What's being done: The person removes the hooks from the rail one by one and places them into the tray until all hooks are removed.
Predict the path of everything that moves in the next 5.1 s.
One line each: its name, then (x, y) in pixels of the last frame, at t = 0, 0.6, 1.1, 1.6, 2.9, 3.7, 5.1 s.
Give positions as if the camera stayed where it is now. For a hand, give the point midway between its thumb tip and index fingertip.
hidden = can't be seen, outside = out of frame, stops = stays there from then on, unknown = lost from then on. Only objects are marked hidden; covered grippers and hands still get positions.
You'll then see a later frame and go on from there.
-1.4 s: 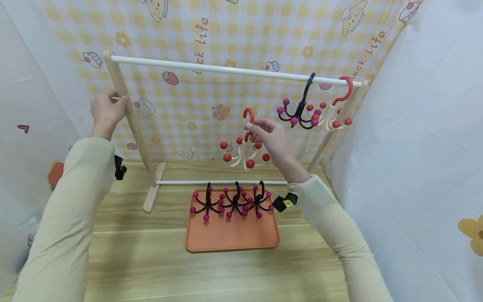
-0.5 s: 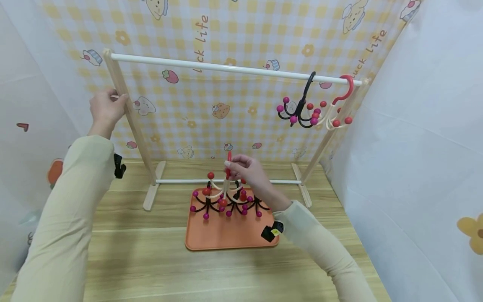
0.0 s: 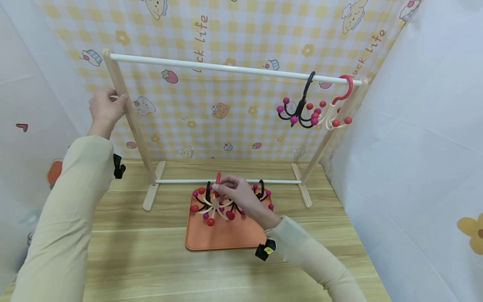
cream multi-prong hook with red top and red balls: (214, 204) (206, 222) (205, 226) stops
right hand: (212, 188) (202, 209) (199, 218) (197, 220) (234, 168) (273, 119) (302, 84)

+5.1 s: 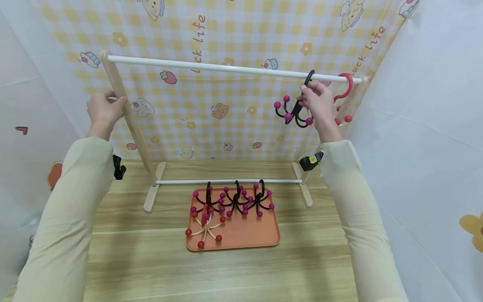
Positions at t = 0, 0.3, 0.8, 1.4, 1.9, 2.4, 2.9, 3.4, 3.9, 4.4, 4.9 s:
black multi-prong hook with magenta balls: (297, 107) (297, 107) (295, 103) (275, 137) (264, 157) (256, 177) (246, 196) (239, 214) (237, 218) (236, 222) (234, 224)
right hand: (301, 83) (304, 81) (303, 75) (280, 112) (267, 135) (257, 157) (246, 179) (238, 198) (236, 206) (235, 212) (233, 217)

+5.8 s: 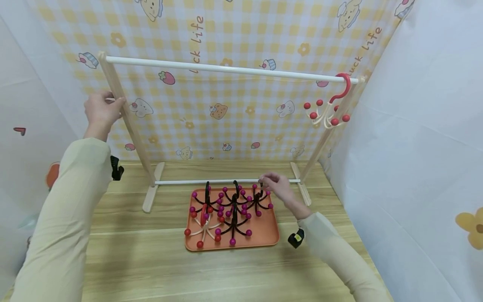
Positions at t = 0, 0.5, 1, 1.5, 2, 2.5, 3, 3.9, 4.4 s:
cream multi-prong hook with red top and red balls: (328, 107) (328, 107) (328, 107) (328, 107) (329, 108) (329, 108) (330, 105) (325, 113) (315, 131)
right hand: (258, 178) (286, 145) (313, 110) (342, 93) (342, 91) (338, 86) (340, 80) (337, 84) (325, 101)

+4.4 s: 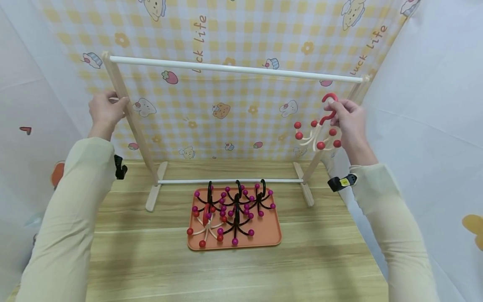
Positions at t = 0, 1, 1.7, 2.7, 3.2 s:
cream multi-prong hook with red top and red balls: (318, 131) (299, 170) (287, 194) (269, 218) hidden
right hand: (328, 100) (306, 149) (293, 176) (274, 203) unknown

